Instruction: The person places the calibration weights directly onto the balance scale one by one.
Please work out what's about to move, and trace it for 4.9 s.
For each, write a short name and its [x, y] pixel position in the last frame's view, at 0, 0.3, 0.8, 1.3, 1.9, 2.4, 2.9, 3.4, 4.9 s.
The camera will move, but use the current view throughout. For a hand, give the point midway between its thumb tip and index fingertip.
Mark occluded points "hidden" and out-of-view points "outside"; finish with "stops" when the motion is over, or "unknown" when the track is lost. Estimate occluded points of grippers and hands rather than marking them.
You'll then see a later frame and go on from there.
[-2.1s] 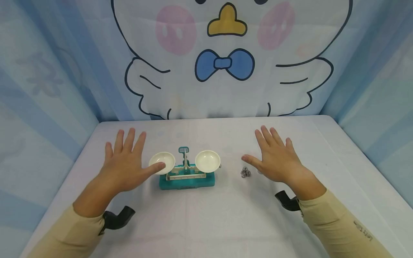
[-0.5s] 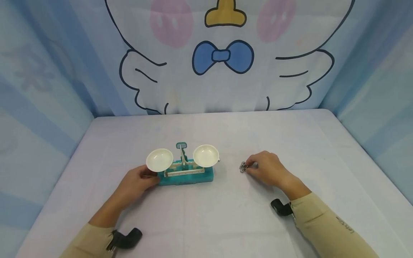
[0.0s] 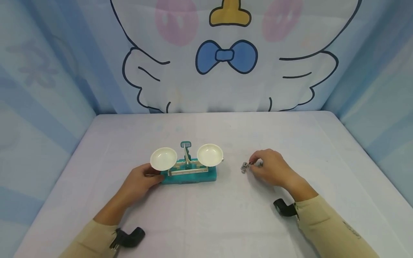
medium silver calibration weight: [249, 166] [247, 158] [228, 149] [217, 149] [215, 151] stops
medium silver calibration weight: [245, 165] [245, 165] [245, 165] [245, 165] [245, 165] [245, 165] [245, 165] [246, 166] [210, 154]
right hand: [251, 164] [250, 157] [231, 148] [218, 148] [216, 147] [232, 144] [247, 160] [246, 163] [212, 153]

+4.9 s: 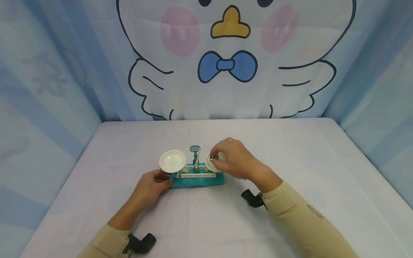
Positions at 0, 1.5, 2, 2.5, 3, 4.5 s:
small silver calibration weight: [245, 177] [245, 177] [245, 176] [246, 176] [237, 165] [217, 162]
right hand: [213, 158] [239, 162] [246, 176] [246, 175] [239, 163] [226, 154]

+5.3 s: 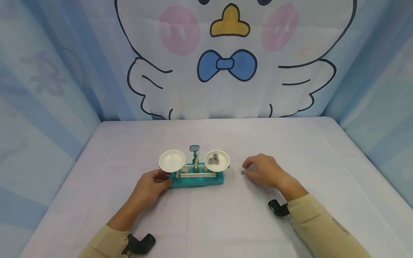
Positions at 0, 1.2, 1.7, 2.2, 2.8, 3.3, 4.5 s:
tiny silver calibration weight: [243, 173] [226, 156] [221, 157] [221, 159] stops
large silver calibration weight: hidden hidden hidden hidden hidden [262, 172] [255, 162]
right hand: [245, 169] [229, 154] [224, 155] [223, 156] [223, 153] [250, 157] [255, 161]

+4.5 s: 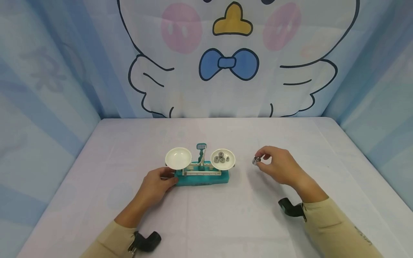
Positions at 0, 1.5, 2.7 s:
large silver calibration weight: [256, 161] [180, 153] [176, 156]
right hand: [256, 160] [180, 153] [208, 143]

